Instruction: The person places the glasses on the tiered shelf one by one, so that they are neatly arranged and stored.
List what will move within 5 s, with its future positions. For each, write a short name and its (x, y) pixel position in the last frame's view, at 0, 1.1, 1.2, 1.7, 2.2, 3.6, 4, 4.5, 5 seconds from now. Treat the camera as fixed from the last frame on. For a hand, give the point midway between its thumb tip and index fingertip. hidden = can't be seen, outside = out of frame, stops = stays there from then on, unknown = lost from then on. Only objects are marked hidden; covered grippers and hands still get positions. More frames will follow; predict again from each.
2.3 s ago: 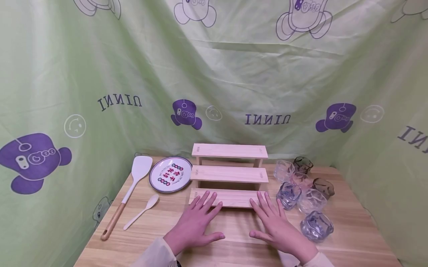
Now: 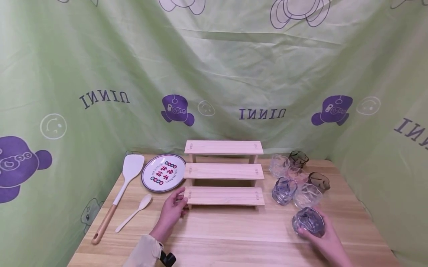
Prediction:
blue glass: (308, 222) (266, 180) (248, 167) (201, 138) stops
clear glass: (307, 196) (307, 196) (307, 196) (307, 196) (307, 196) (308, 209) (309, 212) stops
right hand: (311, 221) (264, 177) (247, 164) (198, 133) (242, 149) (315, 206) (312, 208) (310, 212) (309, 210)

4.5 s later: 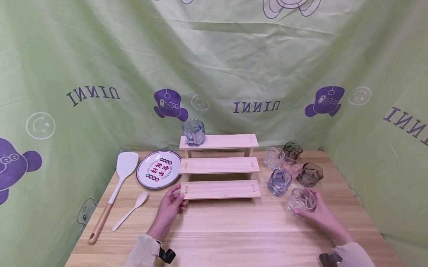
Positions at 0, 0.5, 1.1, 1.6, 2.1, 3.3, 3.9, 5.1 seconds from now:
clear glass: (301, 202) (301, 201) (307, 201) (297, 179) (236, 135) (221, 131) stops
blue glass: (280, 182) (280, 182) (280, 182) (280, 182) (280, 182) (280, 183) (276, 185) (276, 190)
right hand: (302, 200) (301, 199) (305, 197) (293, 175) (231, 133) (287, 167) (280, 179) (275, 189)

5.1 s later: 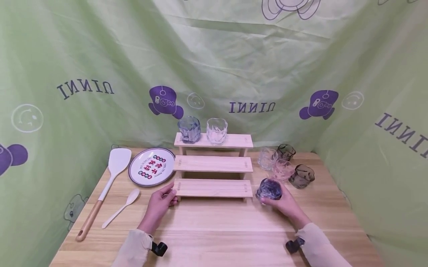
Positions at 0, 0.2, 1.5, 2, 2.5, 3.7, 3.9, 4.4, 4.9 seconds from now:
blue glass: (269, 191) (269, 191) (250, 141) (242, 133) stops
pink glass: (282, 171) (282, 171) hidden hidden hidden (273, 179) (272, 182) (272, 185) (272, 186)
right hand: (268, 190) (269, 189) (248, 137) (239, 130) (270, 141) (274, 174) (276, 177) (274, 183) (272, 184)

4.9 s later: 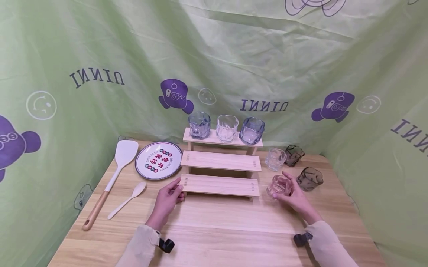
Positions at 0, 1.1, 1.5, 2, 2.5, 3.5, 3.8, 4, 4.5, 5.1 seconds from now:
pink glass: (280, 187) (280, 189) (277, 176) (231, 157) (200, 152) stops
right hand: (280, 185) (279, 185) (276, 172) (225, 155) (195, 150) (200, 154) (205, 156) (224, 162) (303, 163) (310, 174)

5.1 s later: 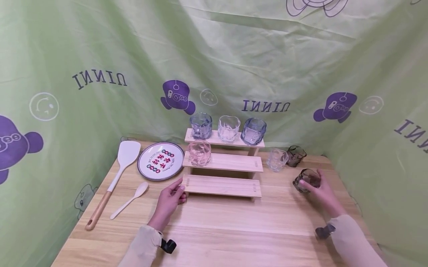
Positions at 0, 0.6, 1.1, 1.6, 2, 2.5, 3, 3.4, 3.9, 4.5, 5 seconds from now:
dark smoky glass: (307, 181) (304, 183) (303, 185) (303, 185) (303, 185) (302, 178) (265, 164) (235, 159) (230, 158) (227, 155) (227, 155)
right hand: (313, 175) (307, 181) (305, 182) (305, 183) (305, 183) (302, 174) (262, 161) (231, 156) (236, 160) (245, 158) (283, 155)

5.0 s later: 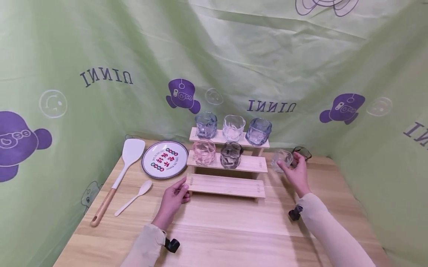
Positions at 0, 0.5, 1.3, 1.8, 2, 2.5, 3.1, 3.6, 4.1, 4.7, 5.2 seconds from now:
clear glass: (282, 161) (281, 165) (281, 174) (281, 177) (281, 177) (282, 178) (286, 172) (273, 162) (263, 159) (259, 158) (258, 158)
right hand: (288, 156) (286, 160) (283, 170) (282, 175) (281, 175) (281, 176) (286, 167) (271, 156) (264, 157) (263, 157) (300, 145)

